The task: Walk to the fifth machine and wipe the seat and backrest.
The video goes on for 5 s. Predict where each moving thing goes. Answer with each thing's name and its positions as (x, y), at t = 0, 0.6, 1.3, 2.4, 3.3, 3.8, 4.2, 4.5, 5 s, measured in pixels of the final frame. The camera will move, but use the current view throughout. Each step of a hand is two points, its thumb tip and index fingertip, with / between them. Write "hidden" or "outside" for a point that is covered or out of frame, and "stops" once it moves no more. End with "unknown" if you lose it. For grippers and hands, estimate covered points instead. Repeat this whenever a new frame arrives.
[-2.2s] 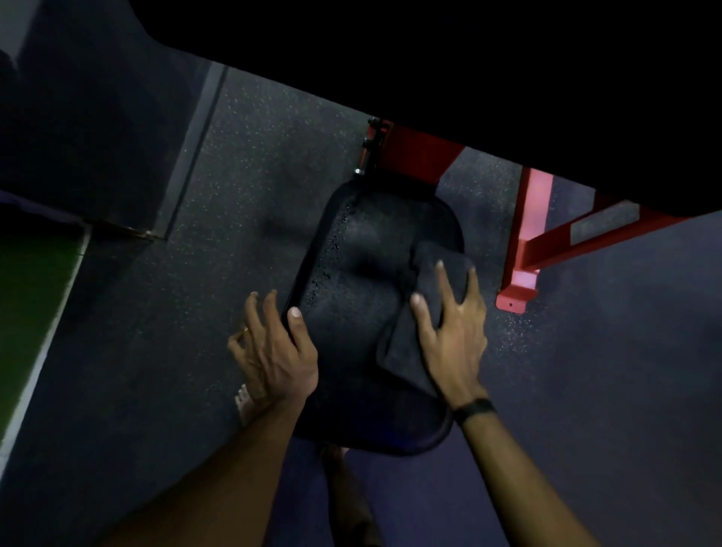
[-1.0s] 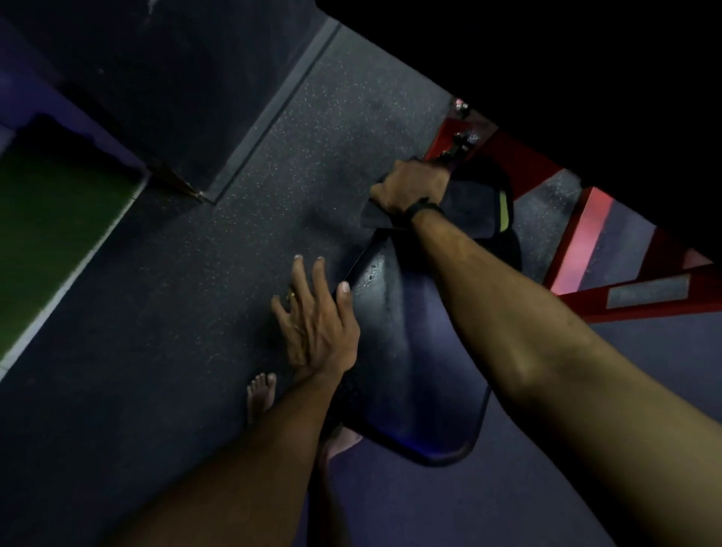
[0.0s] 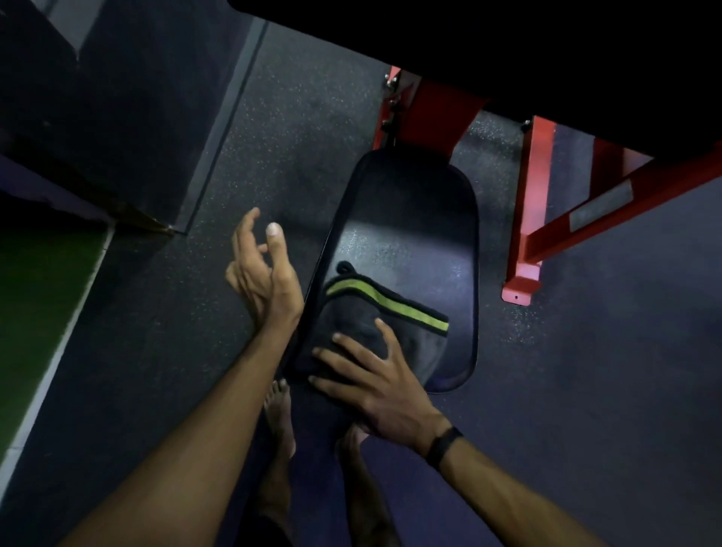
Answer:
dark gray cloth with green stripe: (378, 335) (453, 342) (454, 303) (452, 267) (444, 310) (435, 335) (474, 310) (523, 211) (416, 310)
left hand: (269, 227)/(254, 210) (346, 254)/(315, 245) (345, 255)/(317, 248) (343, 255)/(316, 245) (407, 324)/(390, 325) (389, 318)/(391, 343) (403, 236)/(390, 250) (427, 122)/(431, 136) (328, 295)/(308, 263)
right hand: (343, 399)/(317, 370) (441, 324)/(489, 297) (438, 295)/(479, 272) (445, 232)/(473, 227) (486, 332)/(489, 335) (464, 368)/(476, 374) (545, 321)/(539, 339) (646, 201)/(619, 233) (489, 322)/(497, 330)

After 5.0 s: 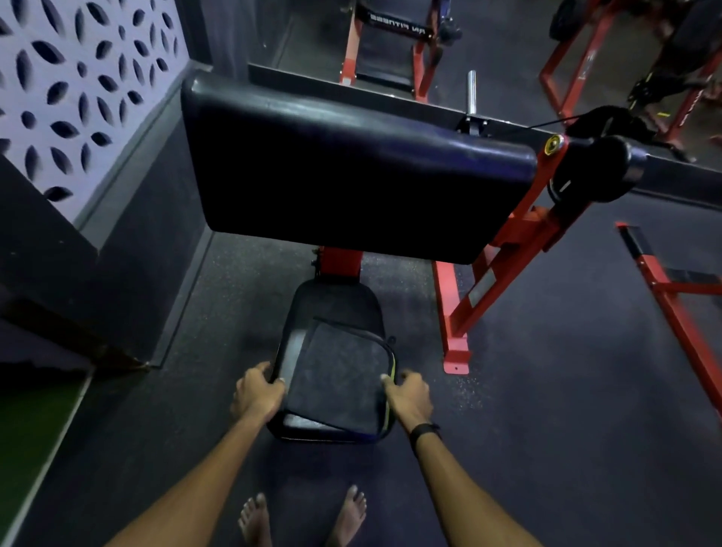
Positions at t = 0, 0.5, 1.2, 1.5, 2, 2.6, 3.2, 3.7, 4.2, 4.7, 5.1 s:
dark gray cloth with green stripe: (338, 378) (345, 354) (362, 367) (359, 319) (358, 313) (353, 332) (370, 334) (364, 342) (352, 368) (334, 308) (318, 286)
left hand: (281, 379)/(267, 362) (271, 350)/(259, 349) (281, 354)/(267, 355) (280, 355)/(265, 356) (280, 356)/(267, 358) (281, 355)/(267, 357) (276, 355)/(265, 355) stops
right hand: (382, 376)/(393, 382) (300, 346)/(328, 317) (329, 356)/(337, 332) (335, 314)/(345, 295) (332, 298)/(345, 283) (335, 322)/(347, 303) (358, 314)/(369, 303) (344, 328)/(364, 315) (328, 367)/(344, 346) (304, 309)/(318, 292) (283, 280)/(300, 277)

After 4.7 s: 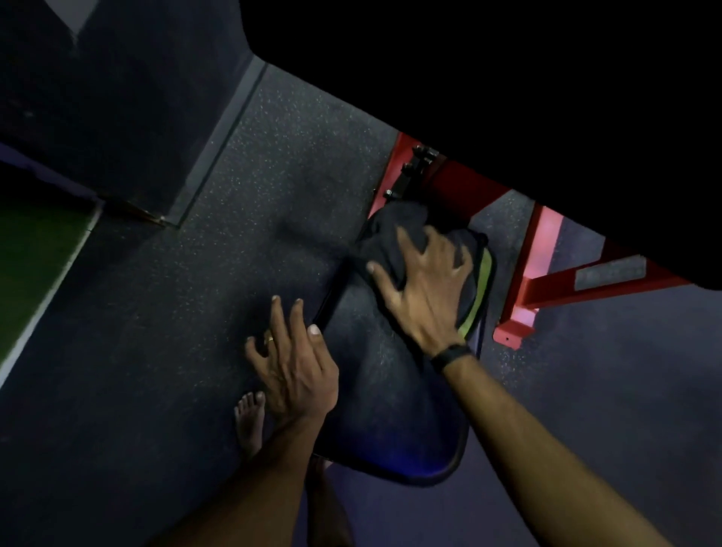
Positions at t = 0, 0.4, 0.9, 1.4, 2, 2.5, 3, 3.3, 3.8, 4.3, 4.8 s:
dark gray cloth with green stripe: (426, 271) (407, 216) (343, 315) (383, 417) (417, 430) (466, 267) (452, 424) (426, 457) (314, 405) (330, 417) (429, 255)
left hand: (311, 325)/(299, 306) (310, 323)/(296, 302) (279, 344)/(252, 310) (270, 295)/(259, 269) (326, 315)/(312, 290) (329, 314)/(313, 289) (332, 315)/(315, 286) (323, 315)/(312, 282) (188, 306)/(184, 281) (247, 298)/(248, 274) (320, 314)/(301, 284)
right hand: (380, 258)/(407, 231) (356, 189)/(382, 190) (277, 333)/(296, 324) (337, 430)/(344, 379) (378, 414)/(400, 383) (446, 242)/(484, 228) (439, 420)/(481, 397) (400, 482)/(422, 433) (276, 411)/(266, 374) (285, 435)/(285, 386) (401, 231)/(423, 215)

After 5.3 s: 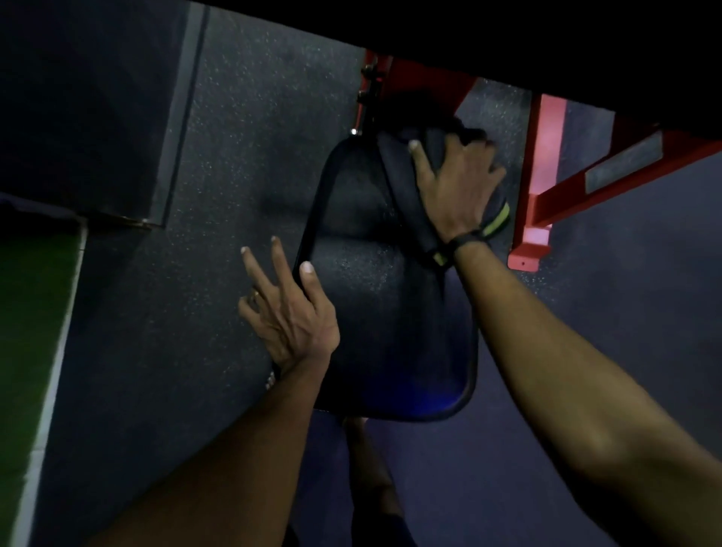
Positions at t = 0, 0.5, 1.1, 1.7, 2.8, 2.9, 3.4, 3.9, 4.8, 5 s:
dark gray cloth with green stripe: (442, 192) (440, 215) (469, 202) (429, 188) (419, 176) (410, 185) (385, 381) (445, 288) (347, 372) (364, 366)
left hand: (303, 262)/(273, 243) (303, 265)/(276, 248) (302, 265)/(277, 251) (303, 265)/(279, 250) (300, 269)/(270, 246) (304, 267)/(272, 242) (244, 262)/(212, 230) (296, 289)/(277, 250) (309, 420)/(297, 399) (270, 410)/(292, 402)
right hand: (418, 143)/(446, 137) (420, 179)/(446, 161) (459, 172)/(486, 186) (373, 160)/(399, 157) (368, 141)/(400, 129) (356, 160)/(386, 139) (334, 411)/(338, 359) (409, 256)/(441, 234) (383, 302)/(425, 303) (412, 313)/(503, 287)

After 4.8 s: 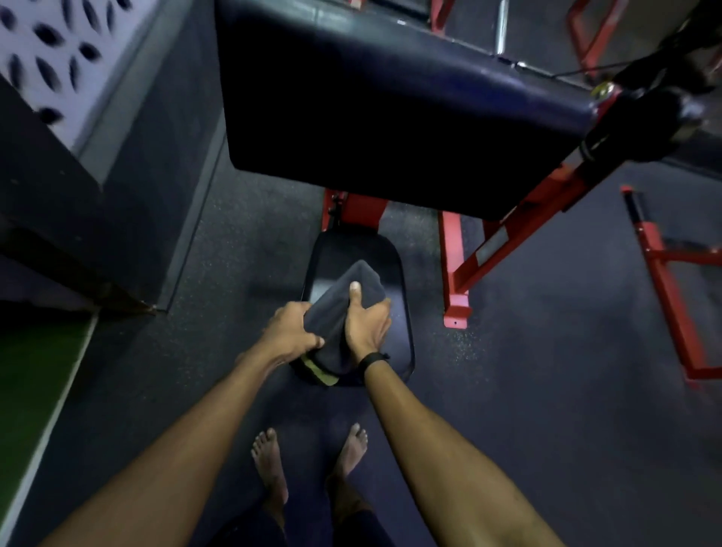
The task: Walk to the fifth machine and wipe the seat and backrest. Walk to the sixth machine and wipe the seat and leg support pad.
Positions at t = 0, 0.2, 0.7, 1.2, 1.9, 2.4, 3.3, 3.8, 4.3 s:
dark gray cloth with green stripe: (342, 320) (351, 304) (362, 302) (452, 252) outside outside outside outside hidden
left hand: (325, 343)/(320, 327) (315, 315)/(325, 307) (361, 273)/(391, 273) (425, 213)/(447, 207) outside outside outside unknown
right hand: (356, 282)/(376, 293) (368, 279)/(408, 277) (392, 315)/(395, 268) (509, 248)/(526, 233) outside outside unknown

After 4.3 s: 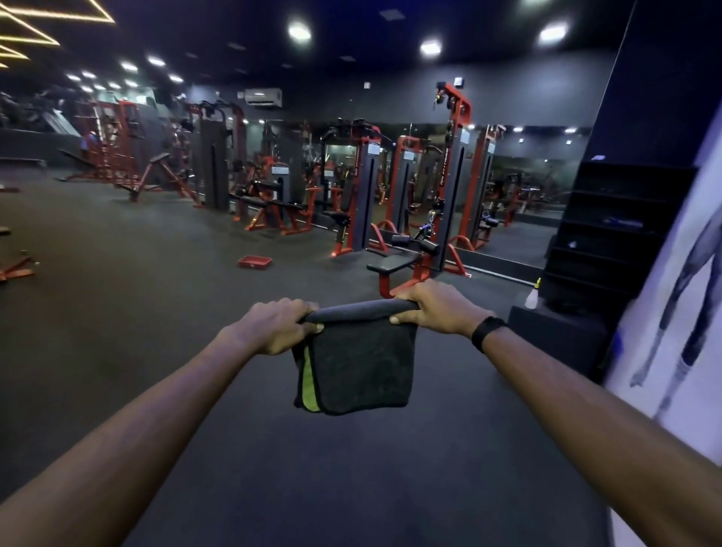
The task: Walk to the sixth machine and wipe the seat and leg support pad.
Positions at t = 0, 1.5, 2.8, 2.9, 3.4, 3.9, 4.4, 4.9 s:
dark gray cloth with green stripe: (355, 356) (379, 264) (370, 239) (371, 236) (377, 247) (385, 240) (388, 243) (384, 256)
left hand: (319, 322)/(321, 324) (358, 229)/(356, 230) (357, 211)/(356, 212) (358, 208)/(357, 209) (366, 217)/(364, 217) (376, 212)/(375, 213) (378, 213)/(378, 214) (378, 225)/(374, 222)
right hand: (390, 318)/(402, 316) (391, 229)/(392, 227) (378, 212)/(380, 210) (378, 209)/(379, 209) (384, 218)/(387, 219) (392, 213)/(395, 214) (393, 214)/(397, 215) (392, 220)/(398, 222)

